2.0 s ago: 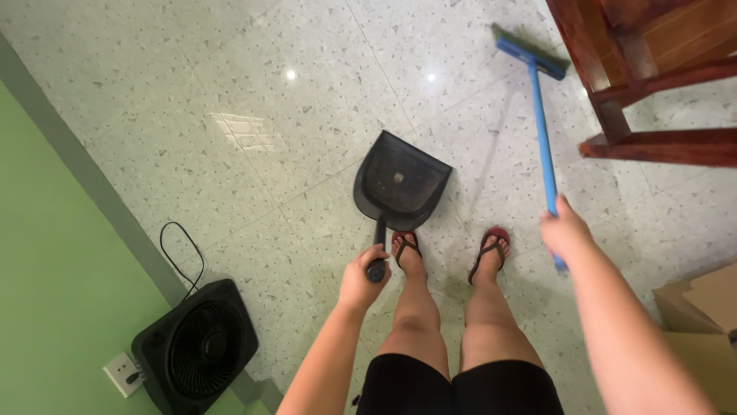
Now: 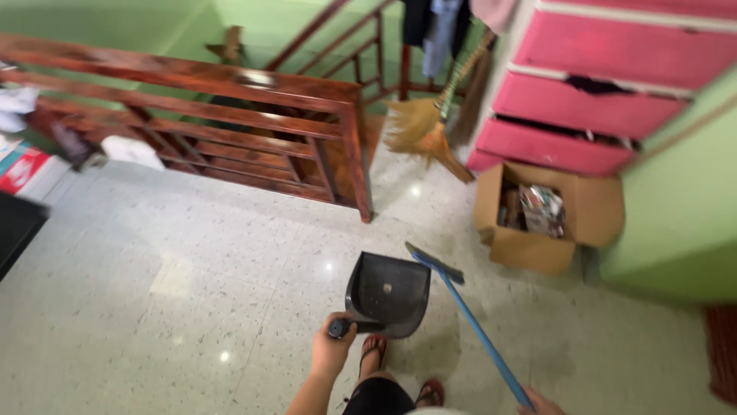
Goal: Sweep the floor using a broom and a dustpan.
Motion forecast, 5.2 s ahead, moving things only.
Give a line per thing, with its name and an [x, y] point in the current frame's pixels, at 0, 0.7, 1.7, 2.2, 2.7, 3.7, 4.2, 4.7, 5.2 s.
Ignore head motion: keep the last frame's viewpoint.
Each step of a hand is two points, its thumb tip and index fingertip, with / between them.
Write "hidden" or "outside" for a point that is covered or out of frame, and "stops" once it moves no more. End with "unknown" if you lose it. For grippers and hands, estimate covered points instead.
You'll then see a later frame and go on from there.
black long-handled dustpan: [387, 295] [443, 211] [603, 150] [606, 152] [638, 153] [721, 270] [687, 269] [677, 257] [655, 260]
blue plastic broom: hidden [503, 309] [613, 296] [629, 312] [649, 334] outside outside outside outside
left hand: [354, 327]/[348, 319] [419, 228]/[420, 216] [561, 255]/[576, 255] [584, 238]/[596, 236] [615, 213]/[635, 207] [696, 289]/[721, 286] [678, 279]/[693, 284] [668, 276]/[687, 279] [669, 281]/[678, 283]

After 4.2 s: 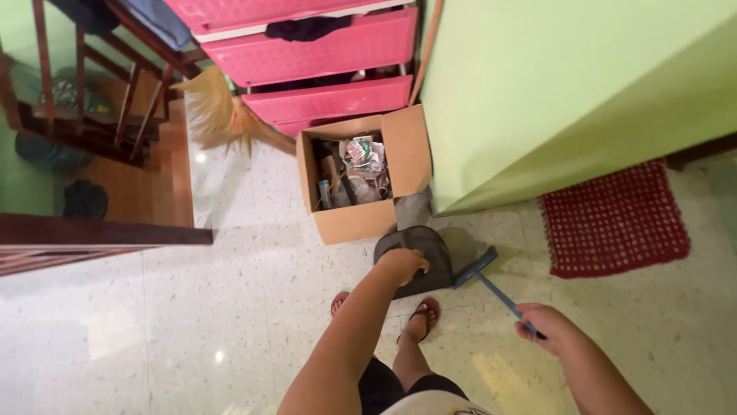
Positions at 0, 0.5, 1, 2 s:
black long-handled dustpan: [417, 256] [413, 238] [404, 240] [396, 275]
blue plastic broom: [496, 290] [511, 270] [493, 247] [483, 221]
left hand: [407, 273]/[423, 272] [404, 267]/[424, 262] [415, 264]/[428, 259] [446, 266]/[439, 236]
right hand: [524, 320]/[517, 308] [544, 295]/[535, 285] [529, 251]/[522, 250] [498, 219]/[520, 207]

